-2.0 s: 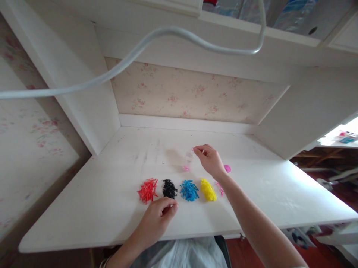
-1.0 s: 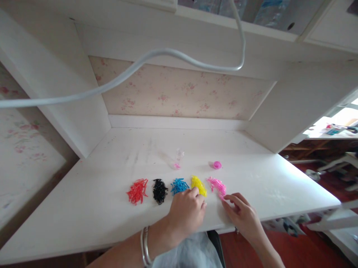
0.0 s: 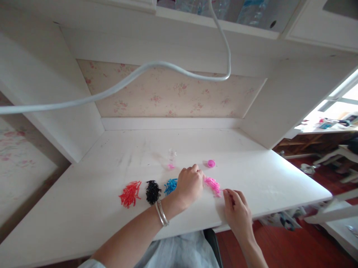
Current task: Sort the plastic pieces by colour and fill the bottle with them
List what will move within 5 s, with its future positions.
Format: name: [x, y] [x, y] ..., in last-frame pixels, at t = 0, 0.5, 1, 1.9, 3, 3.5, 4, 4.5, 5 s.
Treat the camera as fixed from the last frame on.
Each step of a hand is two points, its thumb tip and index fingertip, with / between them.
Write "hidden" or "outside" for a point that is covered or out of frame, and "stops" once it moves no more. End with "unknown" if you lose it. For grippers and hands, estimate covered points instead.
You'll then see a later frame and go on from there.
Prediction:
small pink plastic piece: [203, 173] [175, 151] hidden hidden hidden hidden hidden hidden hidden
small pink plastic piece: [222, 191] [221, 190] [223, 188] [175, 148] hidden hidden hidden hidden hidden
left hand: [202, 176]/[202, 179] [173, 148]/[175, 149] [170, 147]/[172, 149] [167, 203]/[169, 212] [177, 206]/[179, 213] [190, 207]/[192, 214] [201, 191]/[201, 195] [206, 185]/[207, 186] [201, 171]/[201, 174]
right hand: [225, 193]/[224, 192] [224, 194]/[222, 192] [228, 191]/[226, 190] [179, 148]/[176, 148] unknown

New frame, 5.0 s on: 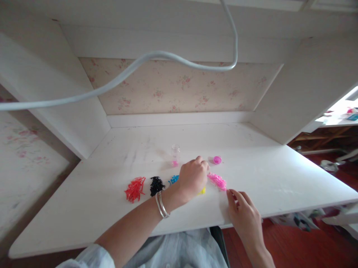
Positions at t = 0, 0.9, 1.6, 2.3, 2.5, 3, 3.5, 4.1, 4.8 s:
small pink plastic piece: [226, 191] [228, 190] [204, 163] hidden hidden hidden hidden hidden hidden
left hand: [206, 168]/[206, 171] [172, 143]/[174, 146] [165, 209]/[167, 218] [161, 208]/[165, 216] [162, 208]/[165, 217] [177, 208]/[180, 215] [213, 188]/[211, 189] [213, 182]/[214, 183] [210, 177]/[211, 179]
right hand: [229, 195]/[227, 193] [234, 191]/[233, 193] [207, 166]/[205, 165] [179, 144]/[177, 147] [189, 147]/[188, 150] [222, 189]/[224, 190] [223, 191]/[222, 191] [222, 190]/[223, 190] [226, 190]/[226, 190]

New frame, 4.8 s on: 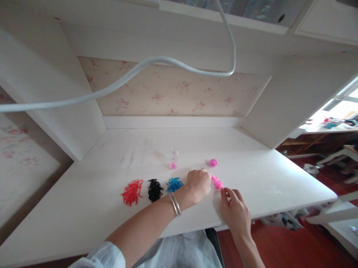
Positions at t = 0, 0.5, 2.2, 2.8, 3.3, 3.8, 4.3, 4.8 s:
small pink plastic piece: [221, 189] [222, 190] [194, 155] [175, 149] hidden hidden hidden hidden
small pink plastic piece: hidden hidden hidden hidden hidden [208, 181] [204, 162] [175, 149]
left hand: [208, 179]/[208, 181] [193, 160]/[195, 161] [170, 216]/[165, 228] [167, 213]/[162, 227] [171, 212]/[167, 226] [192, 217]/[188, 229] [187, 218]/[181, 230] [185, 218]/[181, 229]
right hand: [223, 192]/[222, 191] [225, 192]/[224, 191] [196, 153]/[193, 155] [179, 147]/[177, 149] [213, 171]/[211, 172] [210, 185]/[208, 187] [207, 168]/[203, 168] [178, 149]/[175, 150]

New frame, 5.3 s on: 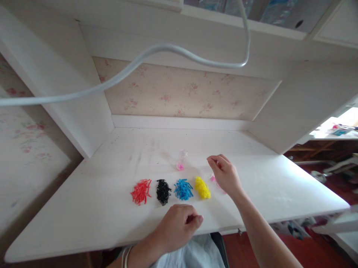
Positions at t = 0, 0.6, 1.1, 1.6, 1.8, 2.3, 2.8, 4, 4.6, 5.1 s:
small pink plastic piece: hidden hidden hidden hidden hidden [228, 176] [202, 160] hidden hidden hidden
left hand: [201, 216]/[196, 227] [213, 177]/[211, 178] [213, 173]/[211, 175] [185, 148]/[185, 150] [182, 147]/[183, 148] [182, 148]/[183, 152] [175, 204]/[174, 213] [181, 206]/[181, 216] [214, 181]/[213, 182] [211, 176]/[212, 177]
right hand: [211, 160]/[207, 162] [221, 186]/[218, 181] [217, 181]/[215, 182] [218, 181]/[216, 179] [220, 179]/[218, 178] [232, 177]/[228, 178] [208, 158]/[202, 160] [230, 191]/[229, 189] [234, 193]/[232, 191] [240, 192]/[239, 191]

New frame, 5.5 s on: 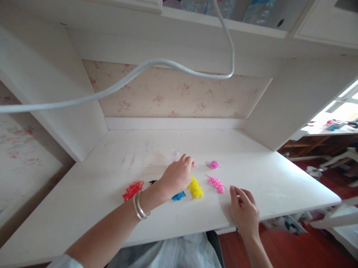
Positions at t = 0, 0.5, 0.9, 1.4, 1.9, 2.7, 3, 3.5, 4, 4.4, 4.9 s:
small pink plastic piece: [229, 187] [229, 187] [228, 187] [200, 167] [175, 148] hidden hidden hidden hidden hidden hidden
small pink plastic piece: hidden hidden hidden hidden hidden hidden [207, 174] [196, 159] [175, 150] hidden hidden
left hand: [193, 164]/[194, 166] [172, 148]/[173, 149] [172, 148]/[173, 150] [165, 196]/[168, 199] [165, 211]/[169, 216] [167, 209]/[170, 213] [167, 209]/[171, 213] [167, 209]/[169, 215] [165, 210]/[169, 215] [165, 210]/[169, 214] [178, 210]/[182, 214]
right hand: [232, 190]/[231, 189] [230, 189]/[230, 189] [230, 190]/[230, 189] [203, 170]/[199, 169] [177, 148]/[175, 148] [210, 170]/[209, 173] [211, 173]/[209, 175] [199, 157]/[197, 159] [177, 147]/[175, 148] [178, 148]/[176, 149] [212, 173]/[211, 174]

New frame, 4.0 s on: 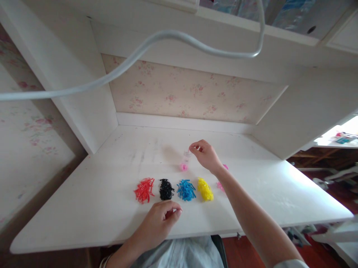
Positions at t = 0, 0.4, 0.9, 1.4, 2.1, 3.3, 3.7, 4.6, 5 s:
small pink plastic piece: hidden hidden hidden hidden hidden hidden [221, 186] [187, 149] hidden
left hand: [180, 210]/[182, 215] [180, 210]/[182, 215] [193, 211]/[196, 215] [221, 189]/[219, 188] [212, 172]/[212, 175] [184, 150]/[186, 152] [172, 185]/[174, 187] [168, 209]/[171, 217] [167, 209]/[170, 216]
right hand: [192, 148]/[189, 149] [192, 149]/[189, 149] [226, 177]/[223, 177] [232, 198]/[228, 195] [229, 197]/[226, 193] [226, 194]/[222, 191] [224, 188]/[220, 189] [190, 148]/[188, 150] [196, 148]/[195, 150]

